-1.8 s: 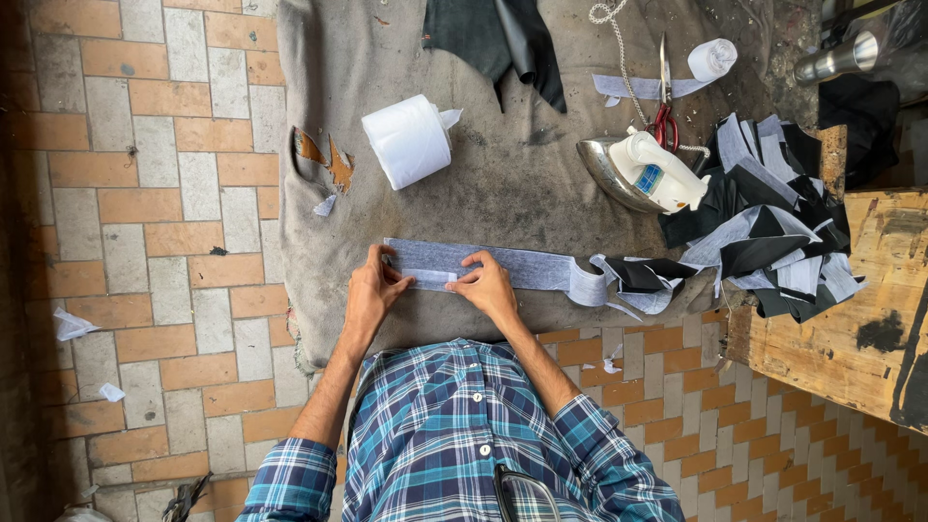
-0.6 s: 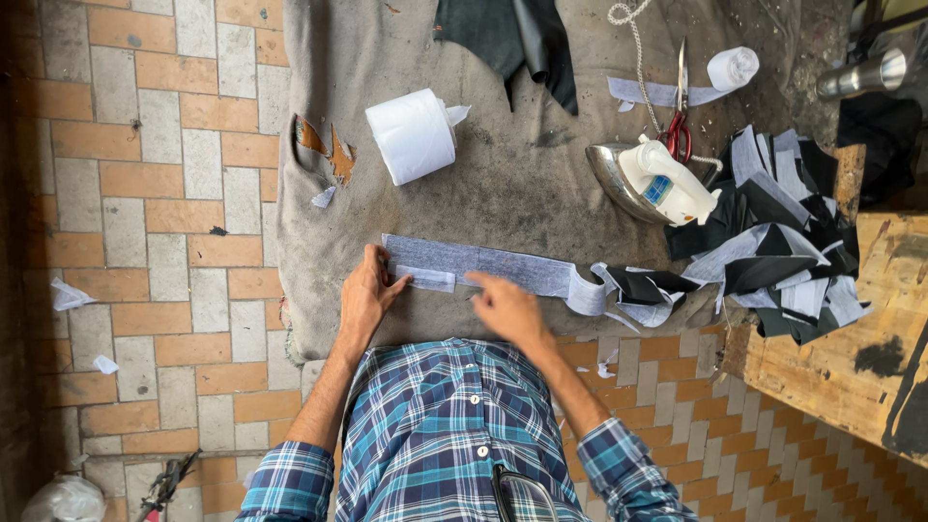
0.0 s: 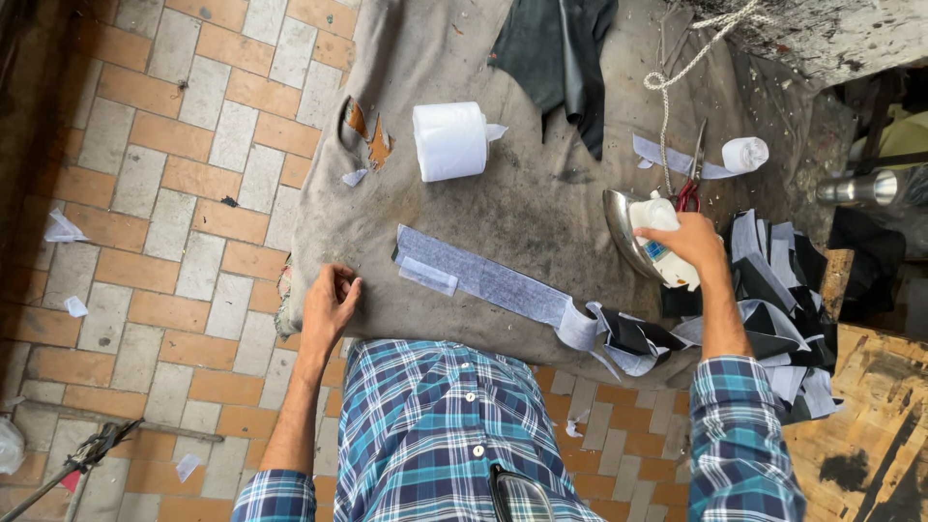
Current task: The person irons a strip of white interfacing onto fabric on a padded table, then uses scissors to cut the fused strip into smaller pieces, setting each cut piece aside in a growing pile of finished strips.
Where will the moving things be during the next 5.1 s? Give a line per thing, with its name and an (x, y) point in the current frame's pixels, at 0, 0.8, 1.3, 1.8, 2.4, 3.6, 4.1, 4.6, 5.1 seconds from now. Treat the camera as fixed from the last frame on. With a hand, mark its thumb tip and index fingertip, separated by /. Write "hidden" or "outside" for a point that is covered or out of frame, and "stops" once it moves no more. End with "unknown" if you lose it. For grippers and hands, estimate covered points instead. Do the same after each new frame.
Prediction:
white and steel clothes iron: (651, 239) (434, 277) (437, 278) (433, 276) (440, 276) (435, 278) (461, 290) (556, 251) (577, 217)
small white interfacing scrap: (354, 177) (354, 177) (354, 177) (354, 177) (354, 177) (358, 215) (354, 257) (408, 274) (400, 280)
left hand: (360, 282)/(347, 275) (353, 280)/(342, 270) (337, 255)/(329, 250) (339, 256)/(329, 251) (342, 225)/(339, 210) (360, 220)/(365, 218) (347, 264)/(346, 258) (401, 282)/(401, 274) (410, 271)/(424, 257)
right hand: (635, 234)/(655, 231) (409, 296)/(433, 282) (422, 296)/(445, 291) (421, 293)/(443, 288) (418, 282)/(447, 271) (417, 298)/(442, 286) (467, 316)/(478, 302) (550, 244)/(566, 244) (583, 218)/(602, 194)

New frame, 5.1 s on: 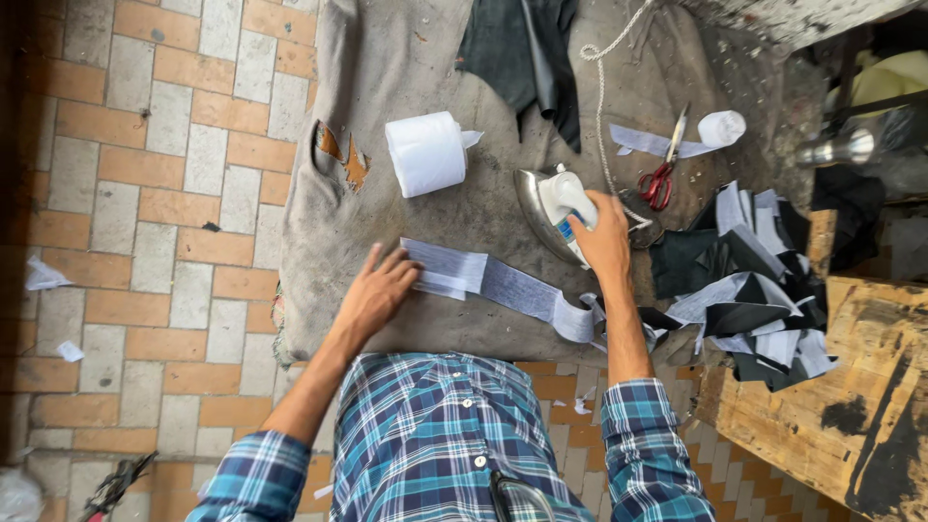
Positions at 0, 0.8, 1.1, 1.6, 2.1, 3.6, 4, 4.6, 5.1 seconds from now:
white and steel clothes iron: (563, 215) (568, 218) (568, 218) (568, 218) (568, 218) (560, 219) (421, 268) (407, 267) (410, 269)
small white interfacing scrap: (393, 299) (381, 309) (374, 293) (378, 285) (368, 265) (366, 263) hidden hidden hidden
left hand: (403, 287)/(414, 271) (359, 333)/(376, 311) (355, 313)/(362, 295) (365, 299)/(367, 275) (353, 288)/(349, 269) (335, 278)/(332, 265) (315, 275)/(320, 269) (314, 251)/(308, 247) (320, 259)/(313, 253)
right hand: (568, 216)/(584, 190) (393, 314)/(384, 312) (381, 280)/(375, 279) (387, 281)/(382, 277) (371, 261)/(362, 239) (537, 213)/(558, 202) (404, 288)/(413, 261) (401, 299)/(413, 280) (400, 296)/(414, 289)

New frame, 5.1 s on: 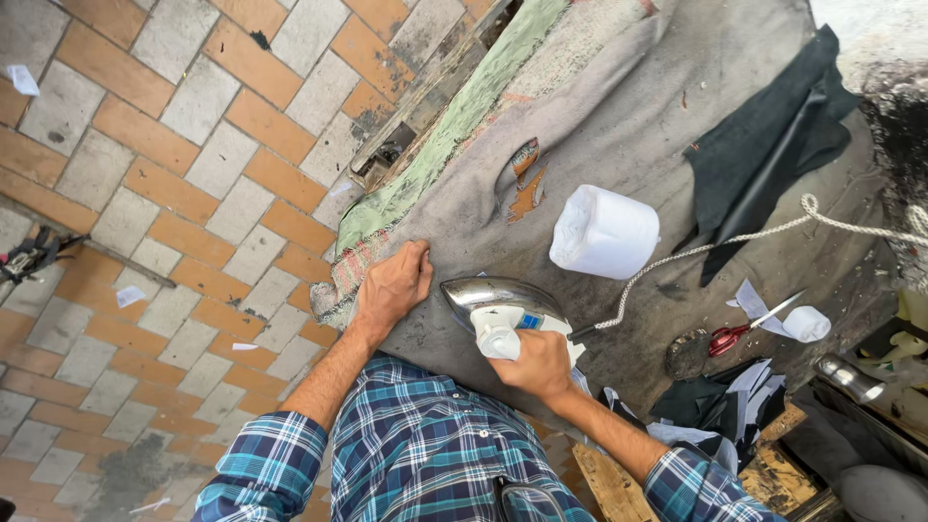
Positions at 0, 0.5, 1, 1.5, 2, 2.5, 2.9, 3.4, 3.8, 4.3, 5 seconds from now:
white and steel clothes iron: (505, 316) (504, 316) (506, 333) (583, 408) (665, 381) (693, 381) stops
red-handled scissors: (747, 328) (747, 328) (747, 328) (747, 328) (747, 328) (747, 328) (747, 328) (747, 328) (747, 328) (751, 327) (738, 462)
long interfaced fabric strip: (579, 383) (579, 383) (579, 383) (566, 416) (537, 394) (531, 379) (523, 372) (579, 384) (593, 389) stops
narrow white interfacing strip: hidden hidden hidden hidden hidden hidden hidden (487, 348) (503, 361) (499, 351) (506, 363)
left hand: (427, 256)/(424, 248) (423, 250)/(421, 241) (428, 276)/(422, 262) (532, 367)/(529, 347) (484, 340)/(488, 321) (471, 320)/(460, 300) (443, 300)/(448, 294) (477, 322)/(465, 311) (482, 330)/(476, 311) (494, 321)/(477, 292) (495, 333)/(489, 313)
right hand: (488, 349)/(503, 349) (485, 345)/(503, 333) (481, 356)/(518, 333) (586, 427)/(589, 424) (657, 397)/(667, 382) (694, 389)/(723, 391) (557, 399)/(594, 384) (647, 427)/(665, 424) (739, 416)/(753, 420) (721, 331)/(721, 346) (710, 467)/(708, 482)

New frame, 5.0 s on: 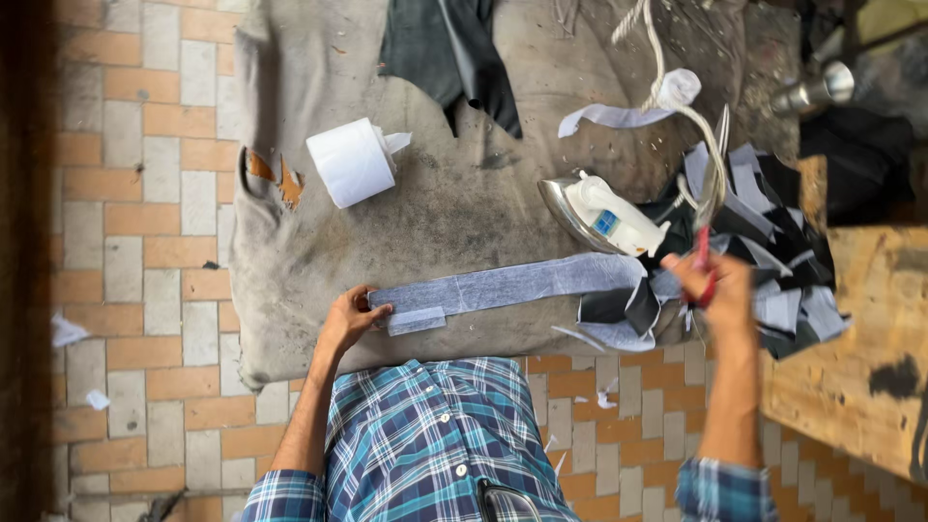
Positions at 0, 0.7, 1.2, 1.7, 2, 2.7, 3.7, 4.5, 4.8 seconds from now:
red-handled scissors: (705, 239) (455, 378) (459, 355) (456, 353) (453, 349) (453, 349) (430, 348) (425, 343) (423, 342)
long interfaced fabric strip: (508, 286) (491, 286) (489, 287) (489, 288) (491, 285) (532, 281) stops
short rectangular fused fabric piece: hidden hidden hidden hidden hidden (394, 317) (382, 296) stops
narrow white interfacing strip: (416, 320) (398, 324) (397, 325) (397, 325) (396, 326) hidden hidden hidden hidden
left hand: (391, 304)/(384, 296) (373, 307)/(365, 289) (372, 308)/(365, 289) (371, 311)/(364, 291) (370, 312)/(363, 293) (395, 314)/(396, 293) (390, 297)/(374, 276) stops
right hand: (672, 264)/(689, 280) (460, 407)/(455, 425) (450, 370)/(457, 388) (445, 369)/(453, 389) (440, 373)/(452, 391) (435, 371)/(456, 395) (426, 360)/(426, 381) (412, 351)/(426, 381) (413, 351)/(424, 381)

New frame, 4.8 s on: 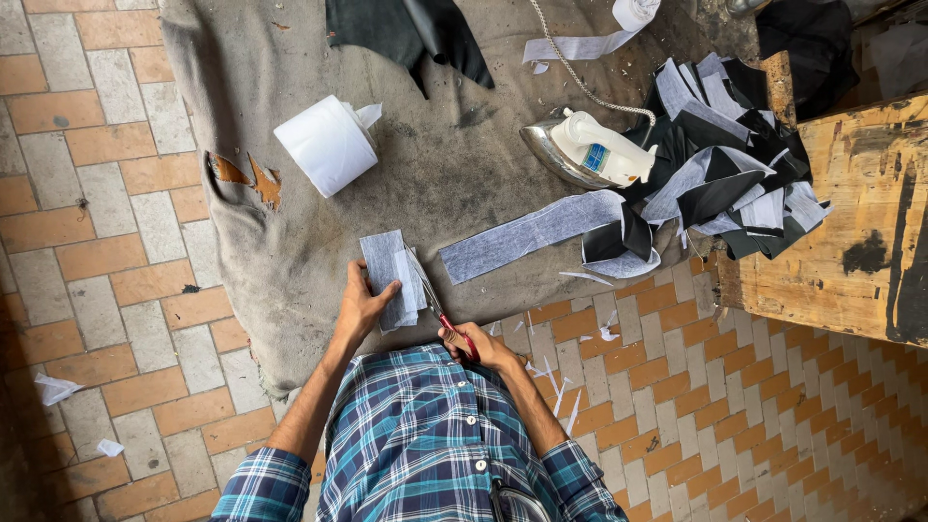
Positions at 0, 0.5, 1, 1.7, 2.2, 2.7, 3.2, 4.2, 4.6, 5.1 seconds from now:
short rectangular fused fabric piece: (390, 278) (389, 280) (391, 282) (393, 286) (391, 283) (370, 258) stops
left hand: (399, 280)/(373, 264) (398, 282)/(371, 267) (398, 284)/(374, 267) (399, 288)/(376, 271) (398, 285)/(372, 270) (386, 271)/(349, 258) stops

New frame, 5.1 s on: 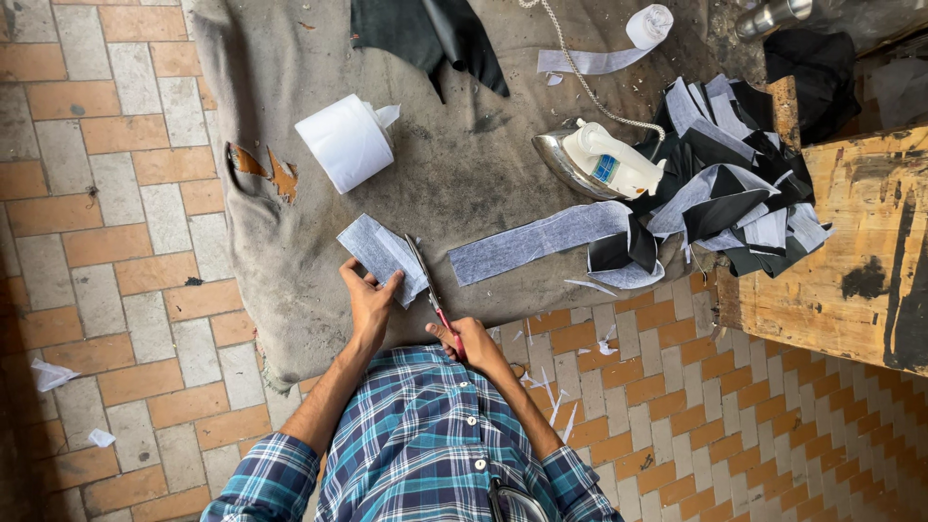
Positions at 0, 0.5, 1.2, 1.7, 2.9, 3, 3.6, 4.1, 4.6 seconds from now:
red-handled scissors: (436, 303) (460, 303) (462, 308) (463, 320) (457, 311) (457, 311) (454, 317) (465, 327) (485, 324)
short rectangular fused fabric piece: (383, 258) (387, 281) (386, 282) (397, 279) (388, 293) (387, 295) (387, 295) (368, 232) (408, 231)
left hand: (399, 272)/(363, 258) (392, 302)/(380, 312) (397, 294)/(408, 264) (404, 268)/(398, 261) (399, 281)/(391, 275) (398, 282)/(390, 279) (399, 282)/(392, 279) (362, 255)/(350, 230) (405, 240)/(398, 222)
right hand: (427, 326)/(447, 351) (456, 321)/(467, 346) (456, 330)/(465, 352) (460, 336)/(470, 361) (465, 332)/(482, 352) (466, 331)/(482, 352) (454, 337)/(473, 357) (468, 348)/(480, 370) (486, 349)/(489, 372)

